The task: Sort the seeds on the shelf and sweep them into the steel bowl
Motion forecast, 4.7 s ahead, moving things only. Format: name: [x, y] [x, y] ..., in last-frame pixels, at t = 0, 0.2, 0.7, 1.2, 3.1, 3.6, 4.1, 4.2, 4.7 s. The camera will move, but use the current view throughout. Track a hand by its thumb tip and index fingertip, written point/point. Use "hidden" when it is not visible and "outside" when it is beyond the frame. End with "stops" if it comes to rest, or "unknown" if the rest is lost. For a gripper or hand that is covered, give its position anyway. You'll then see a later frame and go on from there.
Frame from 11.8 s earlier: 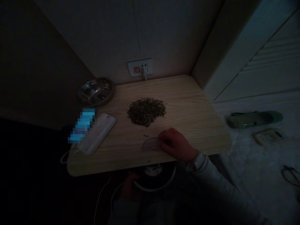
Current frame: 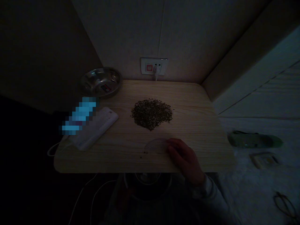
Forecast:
clear plastic scraper: [156, 146] [152, 150] [143, 154] [145, 165] [157, 139] stops
steel bowl: [148, 183] [148, 182] [145, 180] [145, 177] [147, 189] [146, 189] [146, 186] [147, 187] [147, 190]
left hand: [131, 184]/[128, 173] [131, 185]/[127, 175] [128, 184]/[125, 173] [131, 183]/[130, 172] [134, 195]/[133, 193] [134, 195]/[132, 193] [133, 193]/[131, 190] [133, 194]/[132, 191] [133, 196]/[132, 195]
right hand: [170, 149]/[167, 142] [166, 152]/[162, 145] [156, 153]/[151, 148] [155, 161]/[149, 157] [166, 139]/[165, 134] stops

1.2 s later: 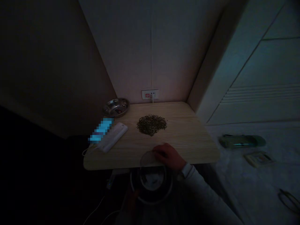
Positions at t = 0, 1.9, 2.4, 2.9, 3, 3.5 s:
clear plastic scraper: [149, 159] [157, 141] stops
left hand: [139, 186]/[138, 178] [142, 191]/[141, 189] [142, 192]/[140, 188] [141, 190]/[140, 187] [141, 191]/[140, 188] [142, 192]/[140, 190]
right hand: [156, 155]/[152, 153] [163, 139]/[162, 137] stops

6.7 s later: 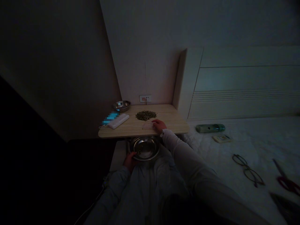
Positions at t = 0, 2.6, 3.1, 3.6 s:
clear plastic scraper: [148, 126] [137, 131] [147, 124] [159, 120]
right hand: [152, 122]/[152, 122] [143, 131]/[143, 130] [151, 126]/[153, 126] [162, 122]/[165, 121]

